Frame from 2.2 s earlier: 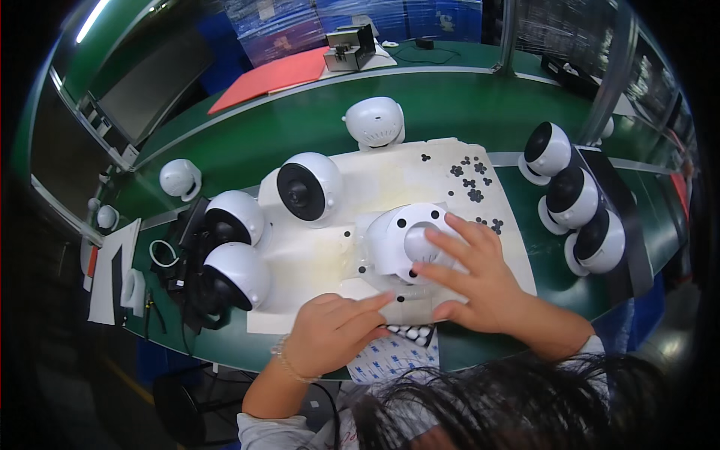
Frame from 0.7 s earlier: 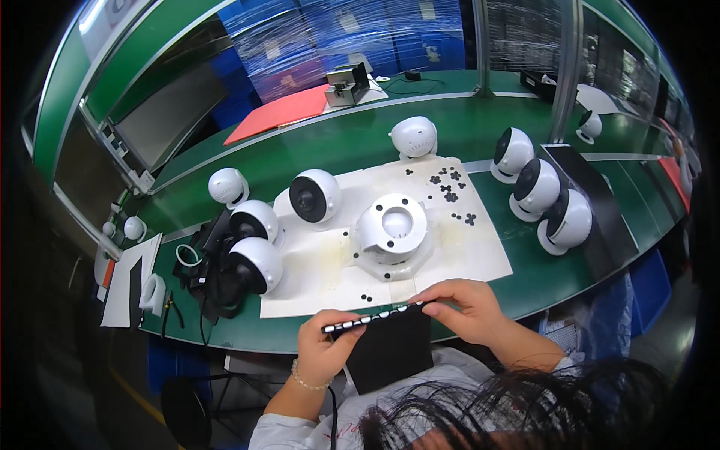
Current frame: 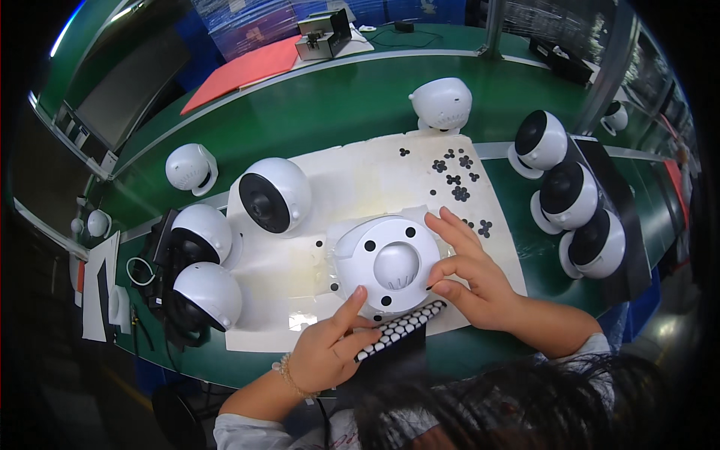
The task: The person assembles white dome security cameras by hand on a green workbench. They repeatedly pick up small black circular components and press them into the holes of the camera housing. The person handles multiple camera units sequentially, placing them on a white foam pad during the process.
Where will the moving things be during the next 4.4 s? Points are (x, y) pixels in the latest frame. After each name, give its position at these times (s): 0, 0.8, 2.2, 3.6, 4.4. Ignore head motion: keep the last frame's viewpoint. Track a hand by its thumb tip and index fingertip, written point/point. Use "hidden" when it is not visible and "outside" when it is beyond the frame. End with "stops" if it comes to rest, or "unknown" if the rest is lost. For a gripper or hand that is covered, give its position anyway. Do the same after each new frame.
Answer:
sheet of black adhesive dots: (394, 346) (398, 339) (401, 337) (376, 340) (391, 339)
white dome camera: (385, 263) (385, 258) (512, 94) stops
white dome camera: (441, 105) (441, 105) (447, 144) (380, 266) (384, 262)
left hand: (358, 342)/(374, 335) (359, 338)/(373, 325) (368, 363)/(385, 333) (361, 340)/(368, 322) (368, 351)/(382, 329)
right hand: (435, 289)/(434, 283) (440, 295)/(441, 272) (466, 129)/(468, 126) (422, 340)/(407, 335) (430, 245)/(439, 174)

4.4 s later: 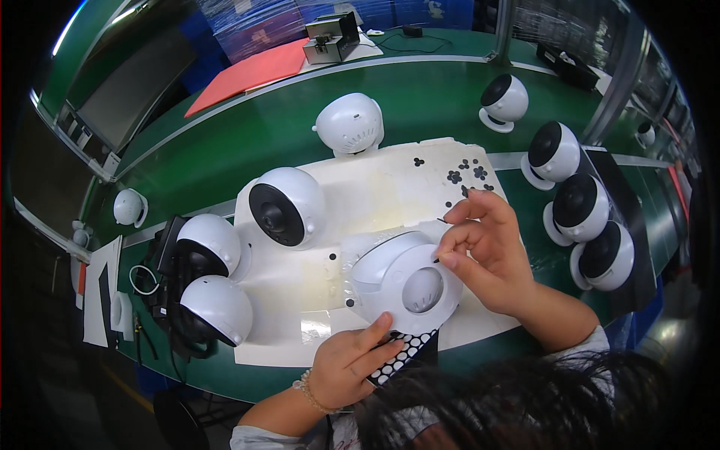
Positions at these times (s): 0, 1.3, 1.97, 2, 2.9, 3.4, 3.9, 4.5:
sheet of black adhesive dots: (405, 353) (406, 351) (407, 351) (407, 351) (408, 350) (407, 350) (412, 340) (417, 340)
white dome camera: (405, 281) (380, 283) (381, 280) (381, 280) (394, 278) (403, 273) (407, 246) (473, 105)
right hand: (451, 263)/(463, 191) (411, 273)/(407, 204) (423, 322)/(424, 318) (422, 322)/(424, 318) (459, 296)/(456, 288) (455, 305)/(449, 292) (451, 238)/(443, 232) (481, 130)/(493, 126)

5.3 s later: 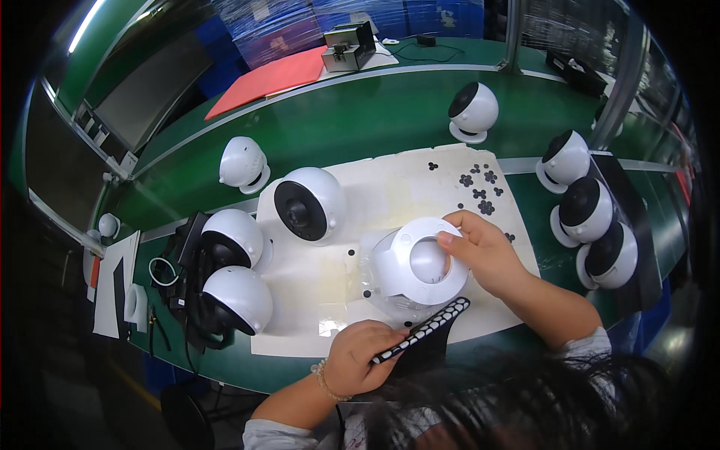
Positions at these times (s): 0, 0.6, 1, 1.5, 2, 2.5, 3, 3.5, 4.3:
sheet of black adhesive dots: (423, 337) (394, 349) (400, 341) (401, 341) (428, 335) (428, 335) (427, 339) stops
white dome camera: (416, 263) (418, 265) (418, 265) (418, 265) (418, 274) (417, 273) (408, 276) (415, 269) (416, 267)
right hand: (443, 235)/(435, 231) (420, 353)/(412, 349) (425, 360)/(410, 359) (415, 373)/(398, 367) (457, 243)/(448, 186) (460, 241)/(460, 193) (423, 261)/(407, 215) (443, 302)/(438, 292) (448, 322)/(447, 304)

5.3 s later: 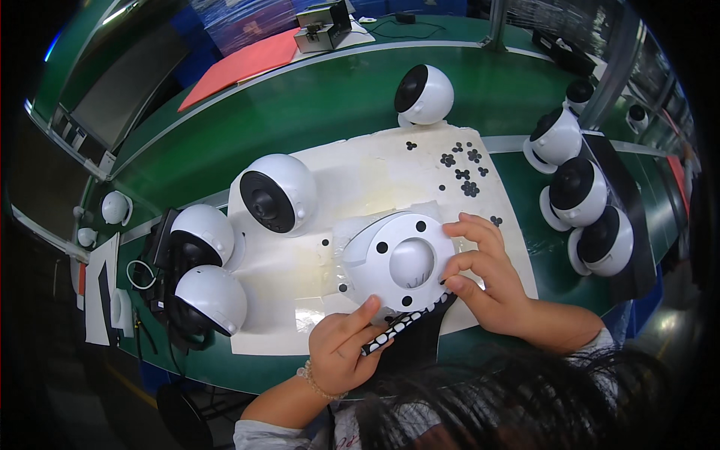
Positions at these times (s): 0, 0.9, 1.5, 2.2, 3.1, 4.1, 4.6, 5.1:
sheet of black adhesive dots: (409, 333) (410, 332) (420, 333) (402, 344) (387, 343) (405, 329) stops
white dome camera: (398, 261) (398, 260) (397, 93) (549, 93) stops
white dome camera: (424, 94) (424, 94) (424, 94) (400, 247) (397, 255) stops
left hand: (383, 341)/(377, 329) (380, 344)/(377, 332) (382, 353)/(392, 330) (381, 345)/(386, 329) (368, 336)/(364, 329) (377, 339)/(385, 324) (369, 352)/(382, 334) (372, 349)/(382, 330)
right hand: (448, 284)/(448, 276) (445, 277)/(429, 264) (399, 137)/(402, 134) (422, 208)/(413, 197) (444, 327)/(440, 320) (440, 222)/(433, 155) (444, 232)/(432, 177) (427, 243)/(429, 185)

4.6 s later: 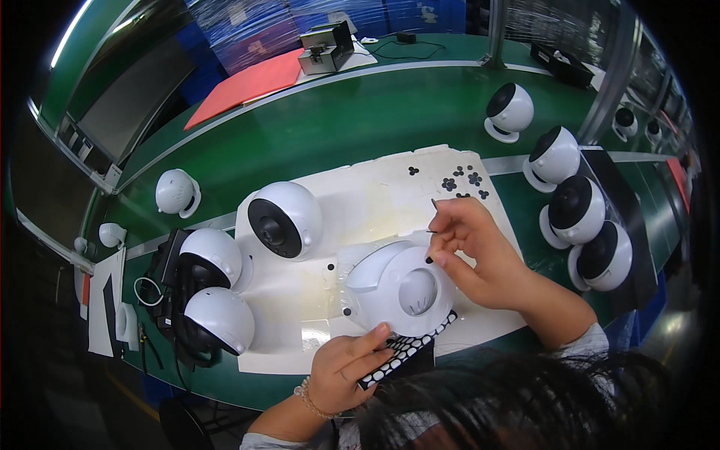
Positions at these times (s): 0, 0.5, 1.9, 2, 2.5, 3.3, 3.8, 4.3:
left hand: (373, 371)/(385, 354) (375, 368)/(385, 350) (384, 357)/(387, 347) (388, 356)/(386, 346) (394, 359)/(386, 351) (387, 359)/(381, 350) stops
right hand: (444, 258)/(431, 208) (427, 270)/(428, 217) (427, 329)/(419, 316) (432, 328)/(424, 315) (428, 346)/(418, 351) (446, 308)/(443, 300) (450, 312)/(444, 301) (451, 301)/(452, 295)

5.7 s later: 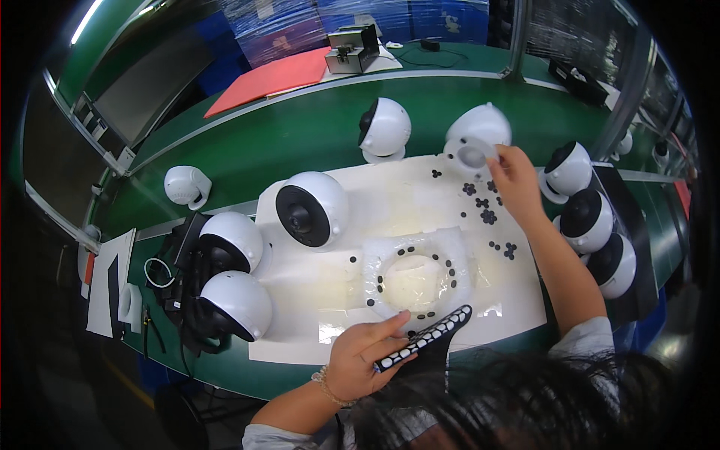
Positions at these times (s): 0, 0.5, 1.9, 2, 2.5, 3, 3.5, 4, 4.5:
white dome camera: (478, 137) (582, 130) stops
white dome camera: (385, 128) (400, 126) (429, 276) (429, 276) (429, 276) (429, 276) (425, 281) (424, 281) (419, 285)
left hand: (409, 354)/(403, 340) (407, 358)/(413, 327) (389, 346)/(393, 332) (388, 345)/(390, 331) (394, 346)/(397, 331) (394, 353)/(400, 336) (395, 364)/(399, 345) stops
right hand: (494, 158)/(490, 152) (392, 175)/(396, 157) (462, 333)/(460, 325) (471, 336)/(470, 332) (452, 345)/(449, 325) (462, 327)/(453, 313) (460, 251)/(461, 189) (459, 253)/(468, 179) (471, 252)/(495, 210)

